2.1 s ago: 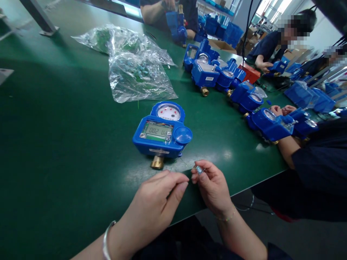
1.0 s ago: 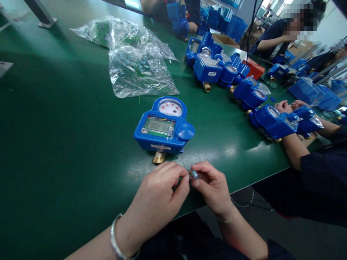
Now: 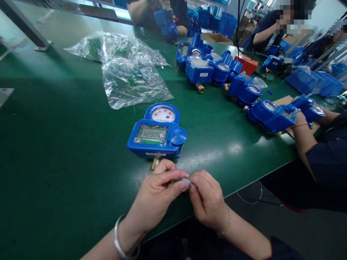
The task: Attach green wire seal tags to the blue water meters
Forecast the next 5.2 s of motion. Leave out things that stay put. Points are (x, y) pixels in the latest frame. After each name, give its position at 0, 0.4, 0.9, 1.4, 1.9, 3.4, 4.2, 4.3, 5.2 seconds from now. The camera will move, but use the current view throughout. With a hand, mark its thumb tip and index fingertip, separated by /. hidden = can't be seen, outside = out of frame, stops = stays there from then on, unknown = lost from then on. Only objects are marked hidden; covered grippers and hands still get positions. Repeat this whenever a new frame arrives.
green wire seal tag: (187, 181) (184, 182) (183, 181) (184, 183) (186, 185) (183, 178) (180, 175) (179, 174) (176, 169)
left hand: (187, 183)/(190, 181) (184, 182)/(188, 181) (180, 182)/(184, 181) (176, 180)/(175, 183) (183, 180)/(183, 197) (182, 171)/(184, 187) (179, 169)/(181, 184) (178, 168)/(181, 183) (174, 168)/(180, 182)
right hand: (191, 191)/(185, 191) (187, 190)/(184, 194) (184, 190)/(182, 188) (189, 187)/(189, 194) (187, 185)/(187, 195) (185, 176)/(183, 190) (181, 179)/(183, 185) (180, 174)/(181, 186) (179, 165)/(182, 174)

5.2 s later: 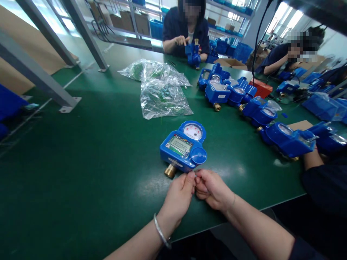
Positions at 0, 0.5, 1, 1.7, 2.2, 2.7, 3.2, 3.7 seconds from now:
blue water meter: (184, 147) (184, 139) (199, 132) (210, 129) (215, 135) stops
green wire seal tag: (195, 176) (173, 165) hidden hidden hidden hidden hidden hidden
clear plastic bag of seal tags: (164, 100) (164, 100) (164, 100) (156, 105) (156, 129) (156, 139) (160, 139) (144, 129)
left hand: (194, 174)/(197, 188) (167, 135)/(165, 125) (183, 146)/(181, 143) (164, 140)/(163, 143) (99, 148)/(101, 152) (120, 152)/(124, 142) (125, 134)/(123, 129) (139, 74)/(147, 83)
right hand: (198, 172)/(200, 181) (189, 166)/(191, 149) (204, 138)/(206, 129) (226, 134)/(226, 123) (190, 162)/(188, 147) (162, 118)/(152, 118) (178, 130)/(183, 121) (150, 107)/(138, 110)

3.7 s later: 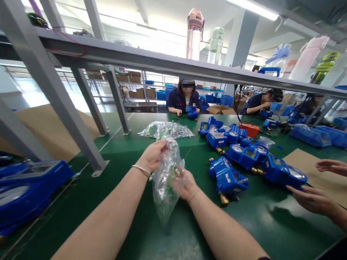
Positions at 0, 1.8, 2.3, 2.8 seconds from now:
clear plastic bag of seal tags: (167, 179) (178, 173) (177, 158) (182, 160)
left hand: (170, 140)/(174, 144) (177, 147)/(172, 142) (172, 132)/(167, 135) (182, 161)/(179, 147)
right hand: (176, 161)/(168, 165) (123, 247)/(119, 250) (127, 244)/(118, 247) (131, 246)/(120, 251)

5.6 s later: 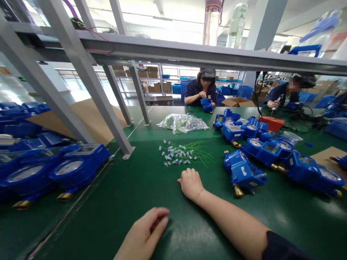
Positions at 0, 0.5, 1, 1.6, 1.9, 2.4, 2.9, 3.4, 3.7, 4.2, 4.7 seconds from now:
blue water meter: (242, 171) (242, 171) (242, 171) (242, 171) (242, 171) (240, 161) (242, 166) (244, 170) stops
green wire seal tag: hidden hidden (193, 147) (194, 173) (223, 191) (271, 172) (276, 171) (279, 188) (281, 191) (275, 188) (273, 194)
left hand: (169, 210)/(173, 206) (186, 181)/(190, 178) (186, 183)/(188, 186) (189, 178)/(187, 167) unknown
right hand: (179, 180)/(181, 179) (195, 160)/(195, 161) (194, 126)/(193, 128) (192, 140)/(189, 144) (223, 170)/(217, 174) (277, 172)/(269, 172) (279, 166)/(273, 168) (271, 182)/(267, 182) (269, 183)/(266, 184) (267, 184)/(266, 185) (275, 198)/(265, 184)

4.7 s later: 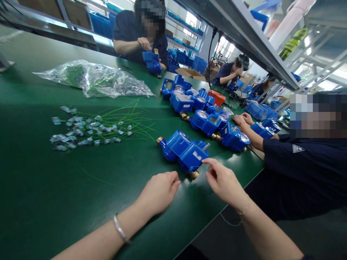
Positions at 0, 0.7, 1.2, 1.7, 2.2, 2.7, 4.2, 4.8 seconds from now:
green wire seal tag: (209, 170) (215, 176) (208, 182) (205, 186) (202, 188) (202, 188) stops
left hand: (180, 181)/(178, 189) (193, 192)/(188, 205) (198, 194)/(197, 188) (200, 195)/(192, 205) (199, 195)/(190, 204) (199, 197)/(190, 206) (199, 196)/(190, 204) (198, 192)/(191, 191)
right hand: (210, 173)/(204, 162) (213, 180)/(217, 170) (208, 188)/(213, 173) (204, 191)/(204, 179) (202, 193)/(201, 181) (202, 193)/(200, 181) (201, 194)/(201, 182) (198, 199)/(199, 183)

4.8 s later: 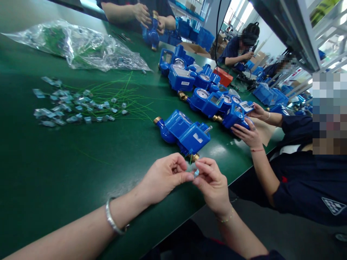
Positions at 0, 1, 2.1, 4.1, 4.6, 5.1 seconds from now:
green wire seal tag: (196, 173) (195, 180) (192, 177) (186, 189) (182, 184) (184, 182)
left hand: (195, 176)/(187, 174) (191, 172)/(187, 177) (190, 171)/(188, 169) (189, 196)/(177, 192) (186, 193)/(180, 189) (185, 186)/(181, 188)
right hand: (194, 182)/(196, 167) (199, 182)/(194, 176) (197, 177)/(192, 175) unknown

